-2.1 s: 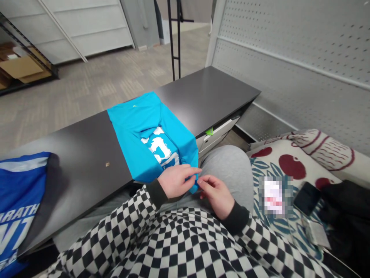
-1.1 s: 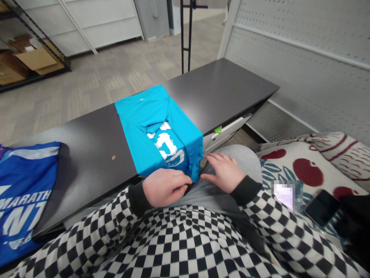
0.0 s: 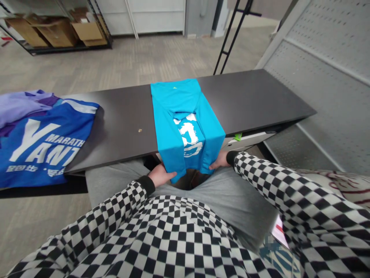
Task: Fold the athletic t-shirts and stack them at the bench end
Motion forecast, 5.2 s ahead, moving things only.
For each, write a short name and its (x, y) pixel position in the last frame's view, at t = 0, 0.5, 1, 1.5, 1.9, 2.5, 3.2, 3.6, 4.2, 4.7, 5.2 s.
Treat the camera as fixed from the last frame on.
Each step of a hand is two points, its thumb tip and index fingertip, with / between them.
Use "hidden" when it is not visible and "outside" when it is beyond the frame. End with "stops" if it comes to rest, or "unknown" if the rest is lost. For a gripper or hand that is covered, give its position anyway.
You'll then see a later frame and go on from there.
turquoise t-shirt: (186, 130) (188, 137) (191, 137) (185, 102) (181, 105) (178, 96) (182, 113) (183, 124) (195, 145) (188, 132) (187, 120)
left hand: (177, 172)/(177, 167) (174, 177)/(170, 170) (165, 188)/(174, 169) (153, 88)/(156, 90) (157, 80)/(157, 79) (155, 91)/(159, 83) (161, 148)/(166, 140) (147, 154)/(160, 152) (138, 136)/(152, 131) (157, 97)/(160, 102) (156, 86)/(158, 91)

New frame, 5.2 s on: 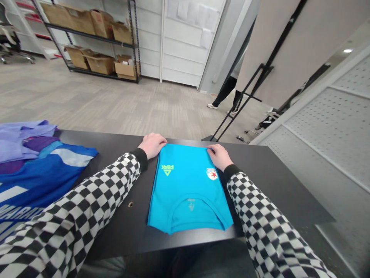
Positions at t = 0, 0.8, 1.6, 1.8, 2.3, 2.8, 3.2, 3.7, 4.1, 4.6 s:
turquoise t-shirt: (189, 187) (185, 180) (190, 185) (201, 188) (224, 190) (246, 184) (253, 189) (235, 192) (230, 195) (221, 195)
left hand: (165, 143)/(166, 145) (174, 155)/(177, 144) (166, 142)/(168, 141) (165, 141)/(167, 141) (165, 143)/(166, 143) (165, 145)/(167, 144) (164, 145)/(166, 144) (212, 179)/(218, 171) (201, 169)/(202, 154) (201, 173)/(201, 157)
right hand: (209, 149)/(206, 150) (193, 183)/(198, 166) (187, 240)/(188, 231) (232, 228)/(227, 230) (228, 204)/(229, 201) (269, 202)/(263, 194) (224, 188)/(233, 175) (209, 225)/(211, 193) (205, 239)/(205, 201) (231, 175)/(236, 166)

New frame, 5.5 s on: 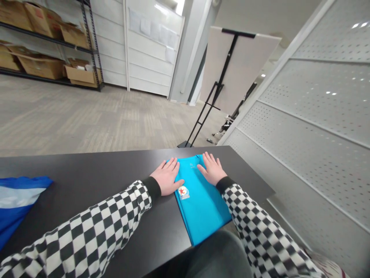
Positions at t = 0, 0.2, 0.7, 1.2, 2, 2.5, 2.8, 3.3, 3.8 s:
turquoise t-shirt: (200, 197) (203, 196) (214, 178) (231, 166) (231, 166) (218, 156) stops
royal blue marathon t-shirt: (18, 201) (18, 201) (18, 201) (18, 201) (18, 201) (18, 201) (18, 201) outside (184, 204)
left hand: (184, 180)/(180, 163) (178, 167)/(177, 154) (173, 165)/(171, 152) (175, 170)/(174, 157) (172, 173)/(174, 159) (173, 176)/(178, 173) (152, 199)/(158, 193) outside (133, 183)/(130, 171)
right hand: (198, 165)/(202, 155) (189, 184)/(199, 169) (202, 177)/(211, 167) (223, 164)/(228, 158) (225, 163)/(229, 157) (184, 150)/(179, 146) (173, 160)/(169, 158) (178, 158)/(175, 157) (180, 156)/(175, 157)

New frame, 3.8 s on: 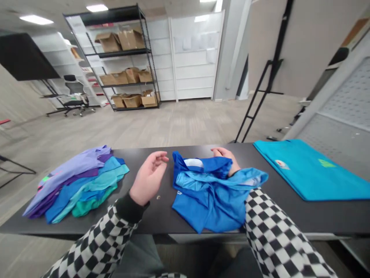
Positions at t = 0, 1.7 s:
royal blue marathon t-shirt: (213, 192) (179, 185)
left hand: (168, 162)/(168, 155) (130, 201)/(130, 201)
right hand: (213, 150)/(210, 152) (218, 161)/(211, 158)

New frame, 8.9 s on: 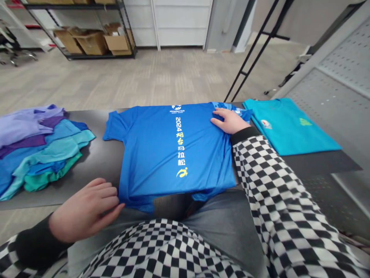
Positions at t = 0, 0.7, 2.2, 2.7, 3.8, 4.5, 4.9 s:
left hand: (120, 204)/(110, 214) (140, 196)/(145, 165) (128, 165)/(137, 154) (128, 144)/(122, 131) (141, 124)/(140, 112) (100, 144)/(100, 138) (113, 142)/(105, 129)
right hand: (211, 120)/(210, 114) (254, 184)/(250, 180) (242, 161)/(235, 151) (232, 137)/(234, 130) (212, 126)/(215, 115) stops

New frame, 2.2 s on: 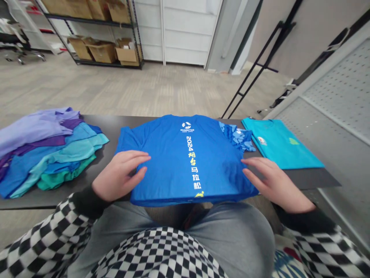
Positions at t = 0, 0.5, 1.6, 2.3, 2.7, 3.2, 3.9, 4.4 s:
royal blue marathon t-shirt: (190, 161) (188, 162) (190, 162) (189, 164) (188, 163) (187, 162) (187, 162) (183, 166)
left hand: (144, 170)/(152, 160) (139, 150)/(133, 137) (154, 133)/(153, 121) (114, 149)/(113, 143) (125, 147)/(118, 134) (81, 156)/(84, 143) (100, 160)/(103, 146) (137, 147)/(135, 136)
right hand: (244, 172)/(238, 163) (233, 150)/(235, 144) (215, 139)/(218, 130) (216, 139)/(218, 130) (217, 139)/(219, 130) (217, 140)/(219, 130) (215, 139)/(217, 130) (238, 144)/(237, 137)

